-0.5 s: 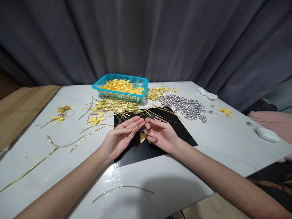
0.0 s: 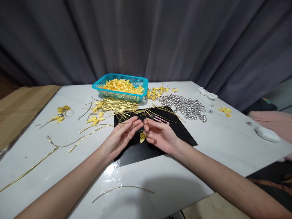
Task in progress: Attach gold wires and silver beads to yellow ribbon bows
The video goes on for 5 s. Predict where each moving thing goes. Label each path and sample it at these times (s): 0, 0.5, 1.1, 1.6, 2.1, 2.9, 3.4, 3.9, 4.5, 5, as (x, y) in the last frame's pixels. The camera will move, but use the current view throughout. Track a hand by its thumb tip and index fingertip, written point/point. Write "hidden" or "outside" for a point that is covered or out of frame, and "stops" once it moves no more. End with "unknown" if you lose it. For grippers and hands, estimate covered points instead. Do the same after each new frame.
thin gold wire: (138, 123) (139, 126) (140, 128) (138, 134) (137, 132) (138, 137) (138, 138) (139, 136) (139, 134) (139, 137)
left hand: (133, 122)/(136, 117) (132, 123)/(135, 120) (132, 124)/(130, 128) (134, 128)/(127, 137) (135, 132)/(131, 140) (136, 135)/(133, 144) (136, 136)/(132, 146) (139, 134)/(134, 142) (138, 132)/(133, 141) (139, 136)/(134, 144)
right hand: (147, 120)/(146, 123) (147, 119)/(145, 120) (147, 118)/(146, 120) (143, 125)/(144, 128) (139, 130)/(141, 132) (136, 135)/(138, 138) (136, 137)/(140, 140) (139, 134)/(140, 134) (140, 136)/(143, 136) (138, 137)/(141, 137)

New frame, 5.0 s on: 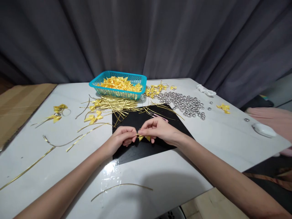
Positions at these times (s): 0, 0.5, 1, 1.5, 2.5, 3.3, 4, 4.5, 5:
thin gold wire: (138, 135) (139, 136) (138, 131) (139, 133) (140, 124) (140, 131) stops
left hand: (138, 133)/(133, 142) (139, 132)/(138, 141) (138, 130)/(137, 139) (140, 130)/(139, 140) (134, 126)/(137, 132) (140, 131)/(139, 137) (139, 131)/(138, 138) stops
right hand: (136, 135)/(139, 135) (135, 135)/(140, 135) (138, 131)/(140, 132) (136, 132)/(140, 134) (142, 123)/(143, 126) (139, 131)/(139, 134) (138, 133)/(138, 136) stops

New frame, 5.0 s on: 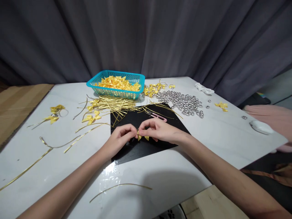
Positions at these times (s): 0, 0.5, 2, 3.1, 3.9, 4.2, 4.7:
yellow ribbon bow with silver bead: (143, 137) (143, 133) (137, 132) (137, 131) (139, 135) (140, 137) (142, 135)
thin gold wire: (138, 133) (150, 137) (142, 137) (143, 137) (144, 147) stops
left hand: (139, 132)/(137, 140) (141, 133)/(140, 131) (140, 131)/(137, 128) (140, 130)/(129, 127) (141, 134)/(130, 129) stops
right hand: (135, 134)/(138, 136) (153, 137)/(156, 138) (141, 130)/(141, 133) (139, 129)/(139, 129) (141, 131)/(132, 129) (139, 134)/(138, 131) (139, 128)/(141, 132)

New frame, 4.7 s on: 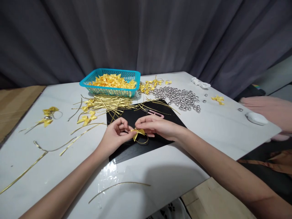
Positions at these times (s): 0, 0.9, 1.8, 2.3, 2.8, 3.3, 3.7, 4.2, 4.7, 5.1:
yellow ribbon bow with silver bead: (138, 133) (138, 129) (137, 130) (131, 124) stops
thin gold wire: (143, 143) (140, 138) (142, 141) (138, 129) (138, 124) (139, 124) (131, 120) (133, 125) (136, 127) (133, 133)
left hand: (138, 134)/(126, 128) (134, 130)/(135, 130) (137, 131)/(134, 131) (119, 120)/(122, 128) (136, 124)/(138, 118) (136, 133)/(135, 124) (127, 120)/(134, 115) (123, 121)/(125, 122) (124, 121)/(116, 131) (130, 127)/(119, 140)
right hand: (135, 126)/(137, 130) (134, 120)/(137, 125) (135, 137)/(142, 137) (137, 120)/(139, 122) (139, 113)/(139, 113) (140, 112)/(140, 112) (142, 108)/(138, 110) (139, 113)/(135, 113) (137, 114)/(136, 116) (133, 125)/(133, 130)

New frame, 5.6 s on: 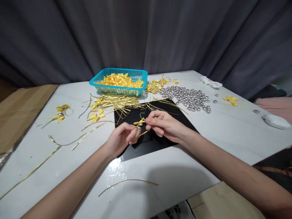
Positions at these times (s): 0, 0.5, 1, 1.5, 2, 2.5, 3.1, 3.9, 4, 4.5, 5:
yellow ribbon bow with silver bead: (139, 123) (139, 123) (139, 123) (139, 123) (139, 123) (139, 123) (145, 123) (142, 124) stops
thin gold wire: (143, 133) (144, 141) (145, 142) (145, 141) (145, 139) (141, 132) (149, 118) (143, 128) (142, 128) (143, 129) (144, 132)
left hand: (135, 126)/(126, 140) (139, 134)/(129, 146) (141, 134)/(131, 148) (141, 136)/(131, 149) (139, 135)/(129, 145) (133, 122)/(138, 128) (144, 124)/(140, 118) (143, 123)/(141, 125) (143, 122)/(141, 125) (145, 124)/(142, 125) (143, 125)/(141, 124)
right hand: (146, 119)/(148, 123) (140, 136)/(143, 136) (141, 136)/(144, 136) (141, 137)/(144, 137) (144, 134)/(143, 134) (143, 131)/(146, 134) (150, 117)/(154, 119) (146, 123)/(147, 125) (145, 127)/(146, 129) (143, 123)/(143, 126) (141, 126)/(142, 127)

